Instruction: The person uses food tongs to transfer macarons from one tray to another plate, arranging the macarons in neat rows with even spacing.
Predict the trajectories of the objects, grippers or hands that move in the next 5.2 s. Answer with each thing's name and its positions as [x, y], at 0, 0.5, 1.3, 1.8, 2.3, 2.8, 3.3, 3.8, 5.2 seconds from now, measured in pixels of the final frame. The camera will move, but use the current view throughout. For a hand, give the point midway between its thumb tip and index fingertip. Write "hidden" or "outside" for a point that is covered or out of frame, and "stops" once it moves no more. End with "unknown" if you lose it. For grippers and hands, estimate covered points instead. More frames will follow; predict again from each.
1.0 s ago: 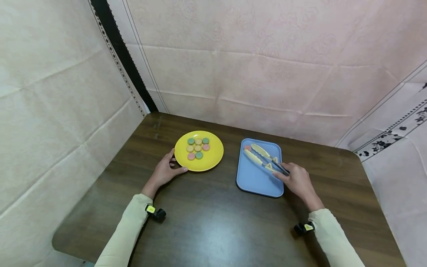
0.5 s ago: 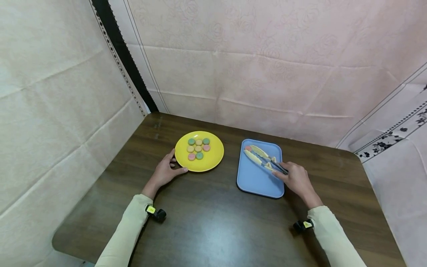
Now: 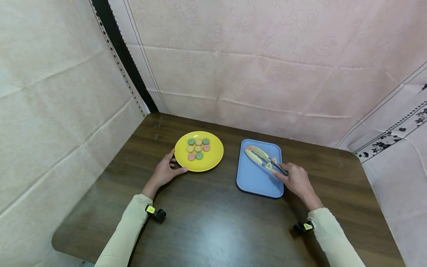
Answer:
cream-tipped food tongs: [266, 160] [267, 156] [243, 151] [230, 157] [226, 160] [226, 161] [242, 159] [280, 159] [310, 177]
pink macaron: [249, 148] [250, 143] [222, 140] [210, 148] [208, 153] stops
right hand: [275, 168] [277, 165] [253, 159] [239, 165] [236, 167] [235, 168] [250, 167] [287, 171] [315, 187]

